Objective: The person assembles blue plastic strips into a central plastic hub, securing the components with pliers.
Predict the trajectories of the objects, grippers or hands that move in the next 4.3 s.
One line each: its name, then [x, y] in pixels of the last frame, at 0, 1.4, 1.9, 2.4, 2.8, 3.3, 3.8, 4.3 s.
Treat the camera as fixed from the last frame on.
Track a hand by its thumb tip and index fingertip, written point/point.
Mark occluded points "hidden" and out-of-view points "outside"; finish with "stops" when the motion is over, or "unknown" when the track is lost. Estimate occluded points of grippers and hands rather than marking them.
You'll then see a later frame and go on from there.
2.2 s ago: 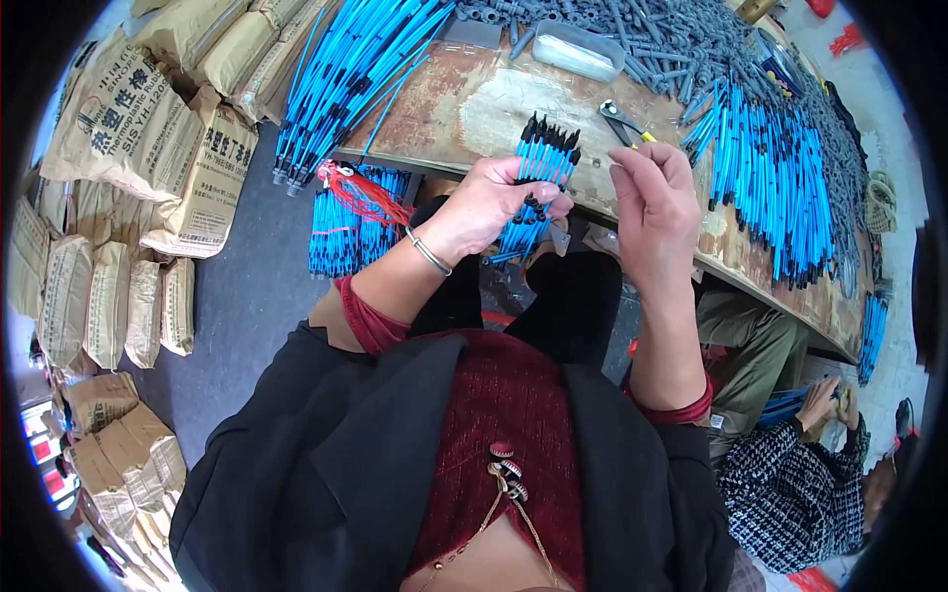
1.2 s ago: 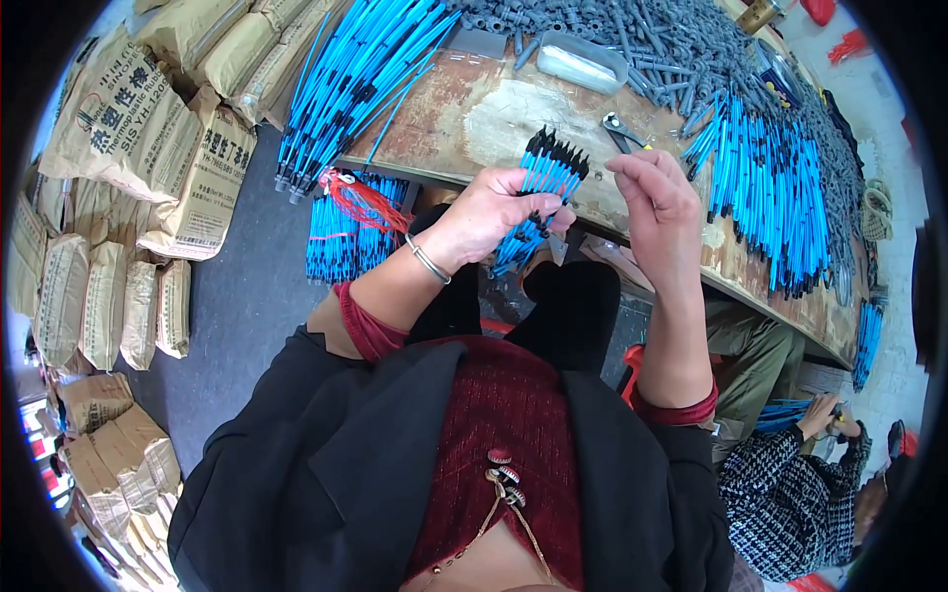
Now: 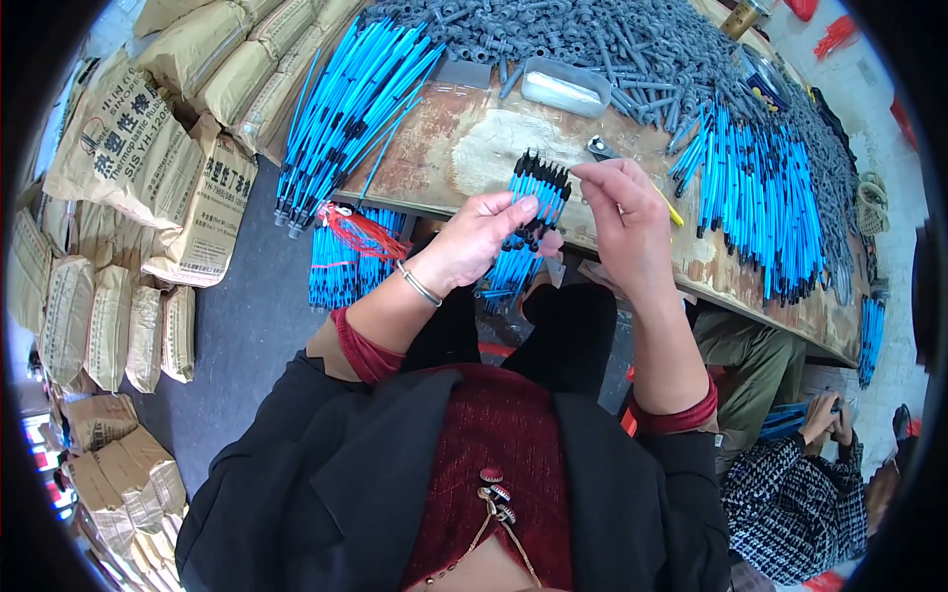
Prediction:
bundle of blue ribs with black tips: [530, 219] [523, 228] [524, 225] [526, 226] [528, 227] [524, 229] [521, 229] [525, 238]
thin metal wire: [567, 170] [553, 179] [553, 170] [529, 195] [515, 211] [517, 210] [510, 204] [531, 227]
left hand: [532, 203]/[552, 213] [536, 230]/[552, 218] [542, 231]/[554, 217] [546, 241]/[557, 229] [539, 246]/[553, 234] [537, 250]/[553, 241] [535, 249]/[550, 236] [537, 258]/[552, 249]
right hand: [586, 186]/[581, 172] [578, 181]/[570, 169] [585, 184]/[574, 169] [609, 144]/[600, 107] [590, 81]/[588, 75] [590, 69]/[590, 65] [478, 363]/[482, 362] [618, 251]/[620, 236]

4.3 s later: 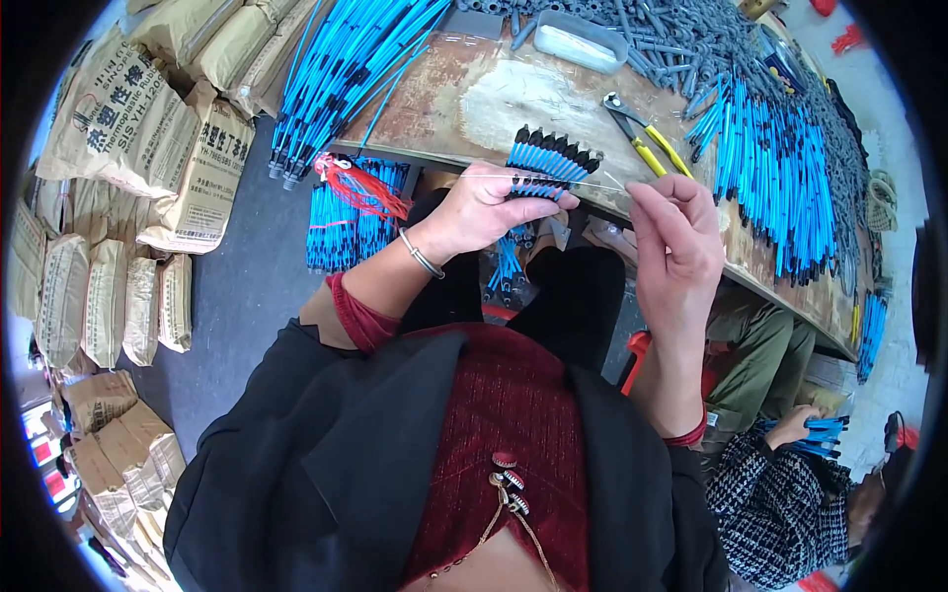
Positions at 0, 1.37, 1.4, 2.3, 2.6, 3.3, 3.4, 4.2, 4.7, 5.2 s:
bundle of blue ribs with black tips: [536, 189] [541, 193] [540, 194] [539, 190] [539, 193] [540, 190] [543, 189] [512, 236] [520, 234] [532, 233]
thin metal wire: [542, 179] [549, 183] [548, 184] [543, 176] [541, 180] [544, 177] [545, 179] [503, 313] [506, 321] [525, 306]
thin metal wire: [613, 178] [601, 160] [599, 159] [590, 151] [580, 154] [563, 151] [579, 151] [559, 219] [545, 261] [567, 248]
left hand: [548, 212]/[565, 202] [553, 216]/[565, 206] [553, 215]/[565, 206] [556, 211]/[571, 200] [553, 216]/[567, 205] [558, 211]/[575, 197] [558, 211]/[574, 200] [528, 224]/[550, 204] [504, 266]/[525, 253] [520, 261]/[556, 253]
right hand: [637, 205]/[640, 190] [615, 188]/[616, 166] [614, 185]/[616, 164] [615, 170]/[603, 144] [602, 174]/[590, 142] [614, 169]/[614, 139] [629, 172]/[631, 145] [642, 51]/[641, 43] [591, 41]/[597, 39] [593, 32]/[601, 38]

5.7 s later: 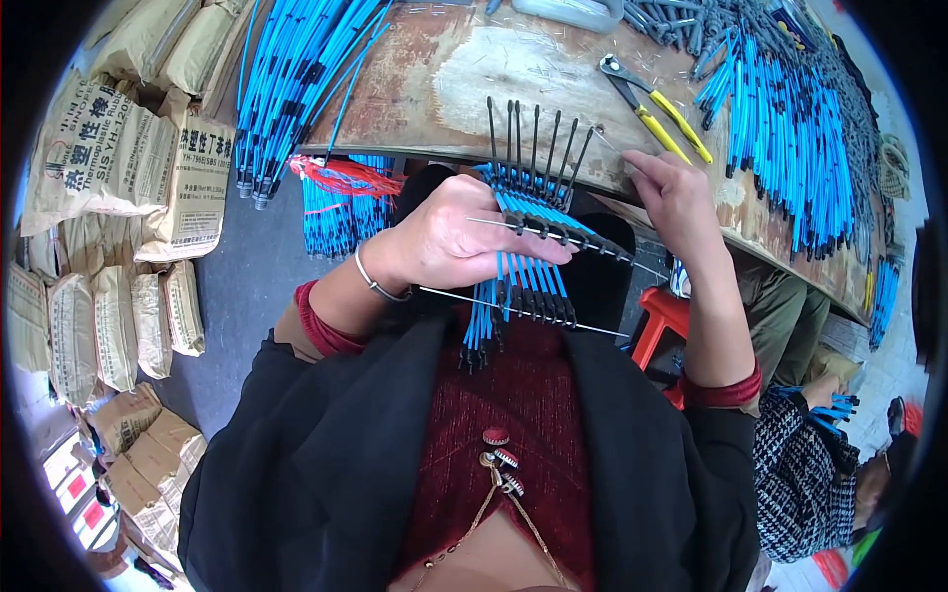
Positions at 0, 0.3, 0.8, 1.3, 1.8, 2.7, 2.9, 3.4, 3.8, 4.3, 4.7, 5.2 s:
bundle of blue ribs with black tips: [530, 237] [533, 240] [532, 233] [530, 232] [517, 230] hidden hidden [505, 218] [506, 216] [502, 210] stops
thin metal wire: [524, 312] [528, 314] [526, 306] [526, 305] [513, 290] hidden hidden [498, 269] [500, 266] [496, 257] [496, 265] [492, 252]
thin metal wire: [570, 241] [575, 243] [572, 236] [573, 235] [557, 226] hidden hidden [540, 210] [542, 208] [533, 197] [534, 208] [530, 195]
thin metal wire: [610, 144] [615, 147] [612, 140] [611, 139] [597, 128] [566, 102] [559, 97] [542, 95] [531, 90] [517, 83] hidden hidden
right hand: [639, 173]/[630, 153] [646, 174]/[636, 156] [644, 166]/[634, 149] [642, 162]/[632, 147] [624, 139]/[614, 125] [591, 108]/[580, 98] [582, 104]/[572, 93] [585, 118]/[556, 103] [595, 120]/[575, 110] [577, 108]/[549, 97] [576, 113]/[545, 98] [565, 106]/[543, 95]

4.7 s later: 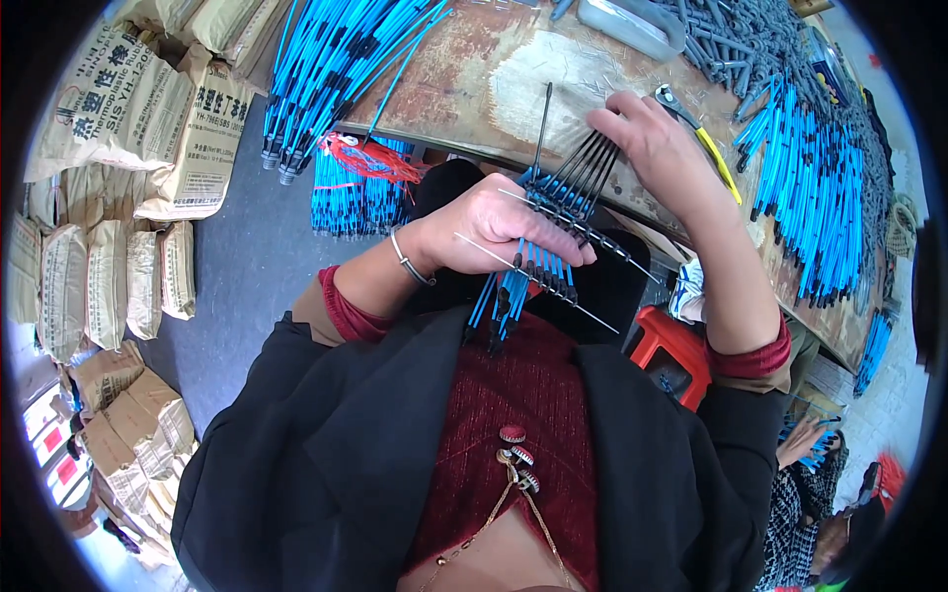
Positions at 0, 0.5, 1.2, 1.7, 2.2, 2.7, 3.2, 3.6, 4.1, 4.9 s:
bundle of blue ribs with black tips: [547, 226] [544, 221] [542, 222] [532, 346] [557, 275] [557, 263] [541, 274] [537, 262] [545, 240] [545, 257]
thin metal wire: [538, 281] [535, 267] [537, 258] [507, 425] [564, 240] [570, 219] hidden hidden hidden hidden
thin metal wire: [584, 229] [580, 215] [579, 207] [549, 390] [586, 235] [581, 221] [573, 223] [558, 219] [557, 214] [556, 206]
left hand: [552, 269]/[573, 261] [541, 249]/[574, 251] [548, 258]/[572, 254] [524, 375]/[545, 375] [564, 298]/[579, 290] [535, 299]/[545, 257] [549, 246]/[554, 225] [509, 220]/[516, 219] outside [496, 166]/[515, 120]
right hand: [626, 136]/[598, 116] [616, 127]/[596, 112] [608, 123]/[574, 100] [554, 275]/[524, 265] [549, 314]/[559, 257] [527, 267]/[572, 240] [522, 259]/[551, 235] [525, 249]/[544, 226] [534, 231]/[551, 219] [532, 251]/[546, 232]

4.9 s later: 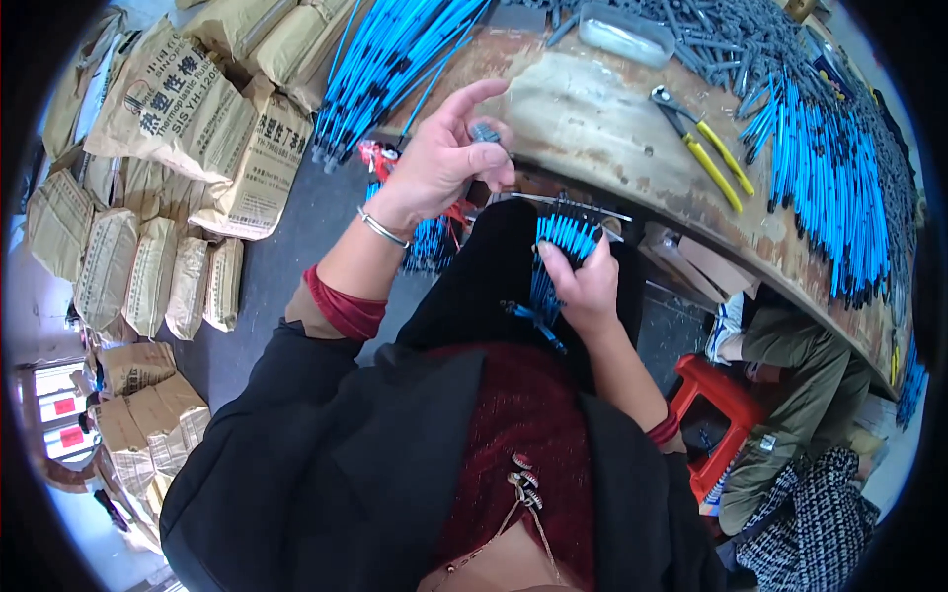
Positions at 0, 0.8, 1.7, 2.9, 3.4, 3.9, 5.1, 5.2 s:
bundle of blue ribs with black tips: [560, 255] [558, 251] [559, 245] [547, 248] [544, 250] [537, 253] [541, 279] [542, 283]
thin metal wire: [569, 204] [573, 196] [578, 192] [566, 191] [552, 187] [545, 191] [566, 213] [570, 223]
gray plastic hub: [484, 136] [530, 174] [541, 172] [529, 181] [526, 180] [520, 188] [543, 220] [549, 227]
left hand: [497, 145]/[514, 110] [512, 166]/[538, 141] [541, 209]/[553, 154] [525, 207]/[529, 168] [523, 205]/[527, 166] [514, 205]/[522, 166] [529, 244]/[557, 208] [530, 249]/[559, 214]
right hand: [547, 248]/[561, 231] [544, 241]/[563, 223] [542, 231]/[566, 215] [539, 232]/[555, 219] [544, 222]/[555, 211] [535, 223]/[552, 214] [543, 257]/[531, 250] [548, 257]/[522, 255]

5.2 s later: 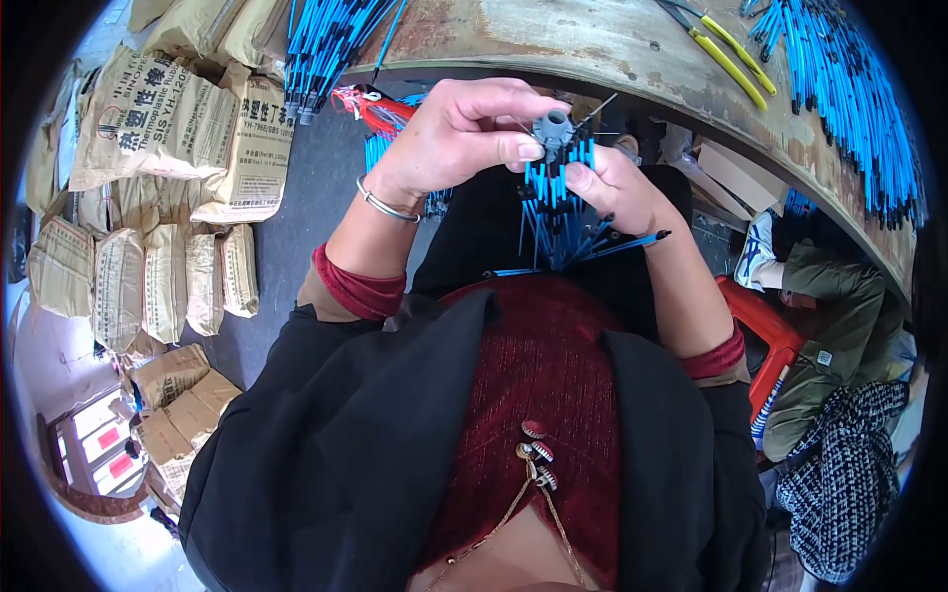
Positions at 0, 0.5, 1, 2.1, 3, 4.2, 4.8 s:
bundle of blue ribs with black tips: [557, 198] [573, 178] [541, 178] [534, 185] [516, 194] [539, 205] [573, 208]
thin metal wire: [579, 126] [560, 111] [543, 98] [528, 105] [509, 118] hidden hidden
gray plastic hub: [554, 130] [569, 82] [514, 96] [504, 112] [480, 121] [524, 130] [593, 131]
left hand: [535, 157]/[564, 114] [579, 108]/[565, 80] [527, 122]/[515, 91] [517, 133]/[525, 103] [515, 152]/[513, 106] [563, 145]/[553, 142] [633, 172]/[632, 149]
right hand: [559, 167]/[530, 172] [570, 124]/[570, 123] [545, 142]/[552, 124] [530, 145]/[543, 151] [527, 154]/[519, 138] [571, 184]/[571, 168] [717, 46]/[728, 19]

